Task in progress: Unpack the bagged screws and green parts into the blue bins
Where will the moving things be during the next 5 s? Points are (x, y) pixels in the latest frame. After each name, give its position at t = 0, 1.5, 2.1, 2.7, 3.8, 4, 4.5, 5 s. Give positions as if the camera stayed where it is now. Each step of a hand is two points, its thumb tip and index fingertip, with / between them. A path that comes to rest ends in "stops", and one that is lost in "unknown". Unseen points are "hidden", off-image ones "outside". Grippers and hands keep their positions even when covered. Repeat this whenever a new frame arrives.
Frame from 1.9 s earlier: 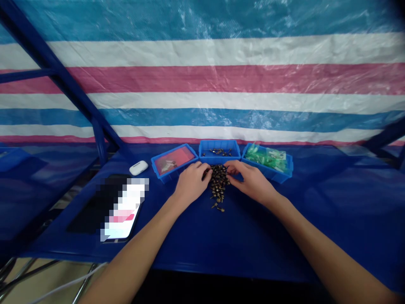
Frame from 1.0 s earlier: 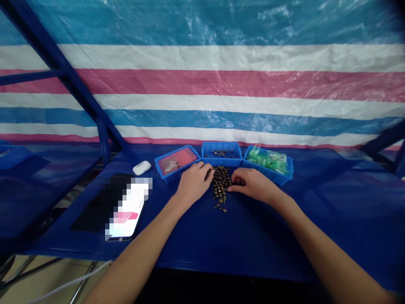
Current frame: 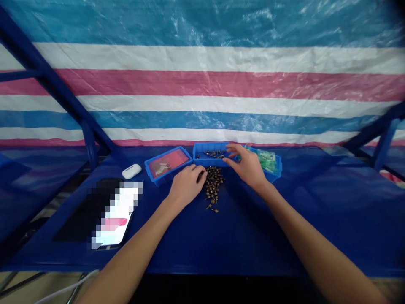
left hand: (206, 173)/(206, 174) (206, 174)/(205, 175) (206, 173)/(206, 174) (206, 173)/(206, 174) (213, 179)/(216, 176) (204, 167)/(205, 162) (202, 168)/(203, 166) (203, 170)/(206, 171)
right hand: (228, 161)/(226, 151) (220, 182)/(215, 180) (226, 171)/(222, 167) (225, 178)/(222, 179) (219, 184)/(216, 184) (217, 184)/(216, 185) (225, 173)/(222, 170) (223, 177)/(224, 178)

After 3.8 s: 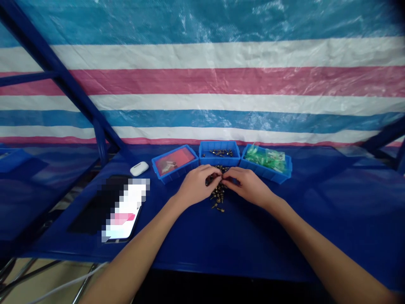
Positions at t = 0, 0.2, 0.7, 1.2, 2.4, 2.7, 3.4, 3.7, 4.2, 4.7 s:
left hand: (219, 177)/(222, 174) (209, 165)/(211, 160) (207, 165)/(209, 164) (209, 167)/(211, 169) (219, 178)/(223, 172) (205, 162)/(206, 158) (210, 168)/(213, 166) (220, 176)/(220, 174) (221, 178)/(220, 179) (219, 178)/(221, 178)
right hand: (224, 182)/(221, 182) (223, 182)/(221, 183) (230, 172)/(227, 169) (229, 175)/(229, 177) (224, 180)/(224, 184) (225, 160)/(230, 170) (226, 175)/(225, 173) (224, 177)/(221, 172) (223, 178)/(220, 176) (224, 179)/(218, 178)

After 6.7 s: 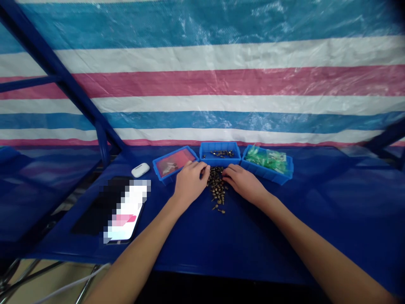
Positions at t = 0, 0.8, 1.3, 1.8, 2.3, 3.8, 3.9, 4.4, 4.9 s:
small dark screw: hidden (221, 173) (222, 178) (220, 182) hidden hidden hidden hidden hidden
small dark screw: hidden hidden hidden hidden hidden (222, 177) (222, 177) (222, 157) hidden
left hand: (208, 167)/(208, 171) (220, 177)/(221, 177) (220, 179)/(223, 180) (210, 167)/(213, 166) (207, 165)/(207, 168) (221, 178)/(221, 182) (221, 179)/(222, 182) (203, 162)/(206, 164) (209, 168)/(206, 176)
right hand: (225, 177)/(222, 177) (226, 176)/(221, 171) (225, 179)/(223, 184) (222, 176)/(223, 182) (227, 182)/(226, 184) (226, 180)/(221, 181) (227, 181)/(222, 181) (225, 160)/(228, 164) (225, 173)/(226, 169)

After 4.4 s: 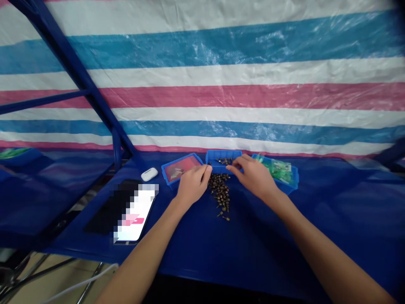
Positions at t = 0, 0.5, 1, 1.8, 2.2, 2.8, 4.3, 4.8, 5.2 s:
left hand: (210, 169)/(212, 171) (216, 175)/(212, 182) (222, 178)/(221, 183) (215, 172)/(216, 178) (211, 171)/(210, 178) (212, 174)/(213, 176) (212, 170)/(209, 179) (214, 173)/(210, 179) (216, 174)/(213, 178)
right hand: (231, 168)/(234, 172) (231, 180)/(232, 177) (231, 181)/(229, 177) (226, 187)/(227, 189) (231, 176)/(233, 179) (225, 184)/(224, 181) (221, 193)/(217, 192) (233, 176)/(230, 167) (233, 178)/(231, 177)

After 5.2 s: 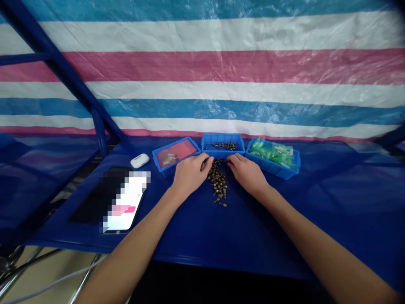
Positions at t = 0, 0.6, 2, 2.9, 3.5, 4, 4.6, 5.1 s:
left hand: (212, 159)/(209, 163) (212, 161)/(210, 164) (217, 168)/(218, 168) (207, 155)/(208, 155) (210, 159)/(212, 159) (220, 169)/(220, 168) (218, 169)/(220, 164) (206, 156)/(207, 154)
right hand: (230, 163)/(227, 162) (226, 166)/(224, 163) (222, 171)/(218, 169) (229, 172)/(222, 171) (228, 174)/(222, 172) (226, 170)/(222, 166) (225, 176)/(224, 178) (222, 163)/(223, 165)

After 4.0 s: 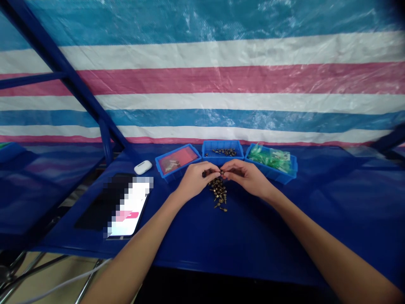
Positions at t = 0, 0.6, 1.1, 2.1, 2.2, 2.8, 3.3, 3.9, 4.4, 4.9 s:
left hand: (220, 174)/(220, 174) (218, 175)/(220, 170) (207, 162)/(207, 160) (212, 166)/(212, 169) (218, 171)/(216, 172) (217, 171)/(220, 171) (206, 159)/(207, 160) (208, 164)/(208, 167) (215, 166)/(217, 170) (217, 169)/(216, 172)
right hand: (226, 176)/(222, 171) (225, 181)/(224, 183) (222, 169)/(223, 170) (223, 173)/(223, 172) (223, 174)/(221, 172) (223, 174)/(217, 172) (219, 177)/(216, 175) (224, 171)/(222, 168) (225, 171)/(222, 168) (223, 174)/(219, 170)

